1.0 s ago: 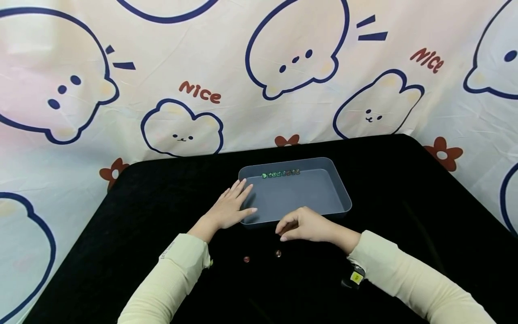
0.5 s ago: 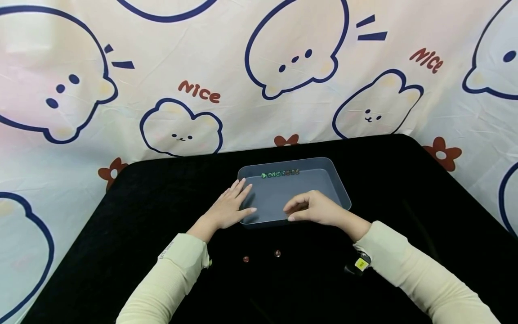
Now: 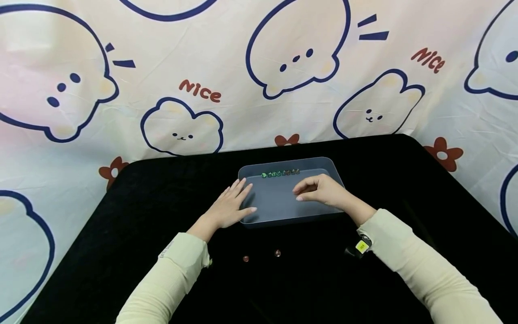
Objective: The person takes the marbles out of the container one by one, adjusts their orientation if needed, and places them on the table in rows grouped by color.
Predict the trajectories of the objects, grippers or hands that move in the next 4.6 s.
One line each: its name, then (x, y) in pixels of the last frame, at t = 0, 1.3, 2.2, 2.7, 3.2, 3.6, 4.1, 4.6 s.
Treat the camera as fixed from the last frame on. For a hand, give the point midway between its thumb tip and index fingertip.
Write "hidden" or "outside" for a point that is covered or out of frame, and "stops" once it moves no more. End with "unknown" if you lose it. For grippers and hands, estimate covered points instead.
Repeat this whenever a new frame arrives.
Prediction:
right hand: (289, 194) (293, 174) (295, 168) (295, 165) (293, 163) (293, 165) (293, 168) (293, 171)

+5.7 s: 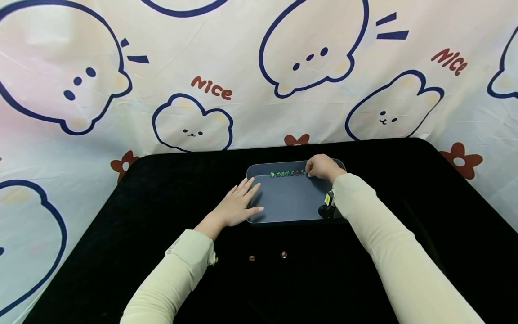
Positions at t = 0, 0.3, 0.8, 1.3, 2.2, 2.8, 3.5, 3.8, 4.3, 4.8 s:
dark amber glass marble: (308, 175) (308, 174) (308, 174) (307, 169) (302, 168) (294, 175) (301, 189) (305, 195) (306, 211) (307, 224)
right hand: (303, 175) (303, 175) (303, 174) (300, 168) (295, 167) (288, 175) (295, 190) (299, 195) (300, 210) (301, 225)

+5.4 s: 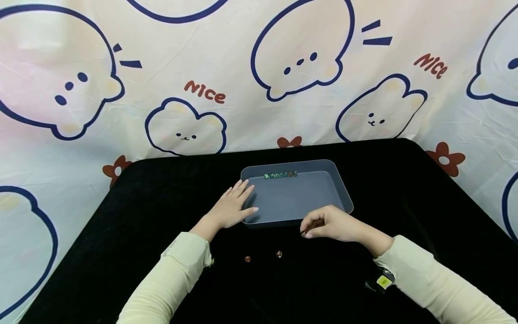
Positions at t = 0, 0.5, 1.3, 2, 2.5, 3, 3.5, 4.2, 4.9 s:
dark amber glass marble: (303, 234) (306, 243) (304, 251) stops
right hand: (298, 235) (300, 244) (298, 253) (300, 255) (299, 252) (298, 244) (297, 231) (296, 209) (293, 188)

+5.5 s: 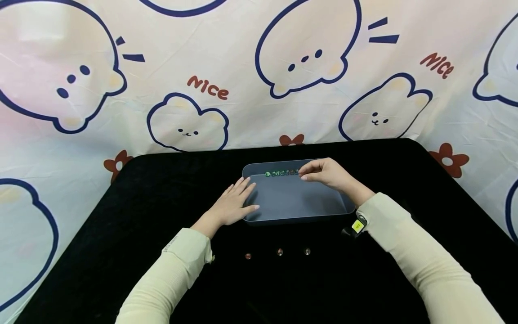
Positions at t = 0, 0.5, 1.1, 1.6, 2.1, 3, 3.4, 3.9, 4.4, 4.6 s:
right hand: (294, 176) (293, 170) (292, 166) (291, 164) (293, 164) (292, 170) (292, 171) stops

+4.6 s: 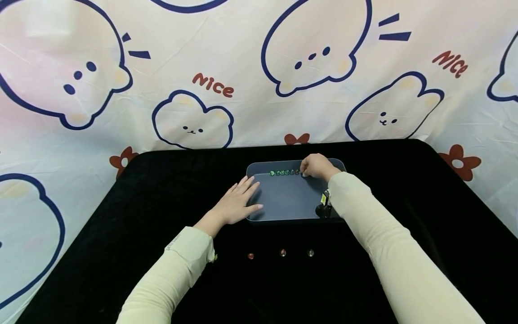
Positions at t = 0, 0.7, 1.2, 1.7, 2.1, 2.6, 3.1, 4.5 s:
dark glass marble: (303, 175) (305, 169) (304, 168) (308, 173) (310, 178) (315, 187) (322, 197) (337, 235)
right hand: (298, 174) (298, 168) (297, 167) (301, 173) (304, 178) (309, 188) (316, 197) (332, 234)

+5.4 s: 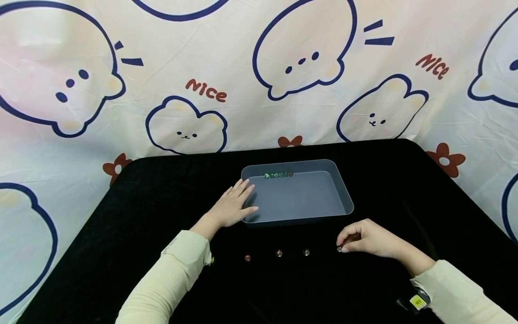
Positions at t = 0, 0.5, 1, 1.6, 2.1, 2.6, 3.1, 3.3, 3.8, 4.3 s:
right hand: (335, 249) (336, 252) (334, 253) (333, 251) (326, 238) (321, 217) (314, 195) (312, 188) (304, 176) (301, 167)

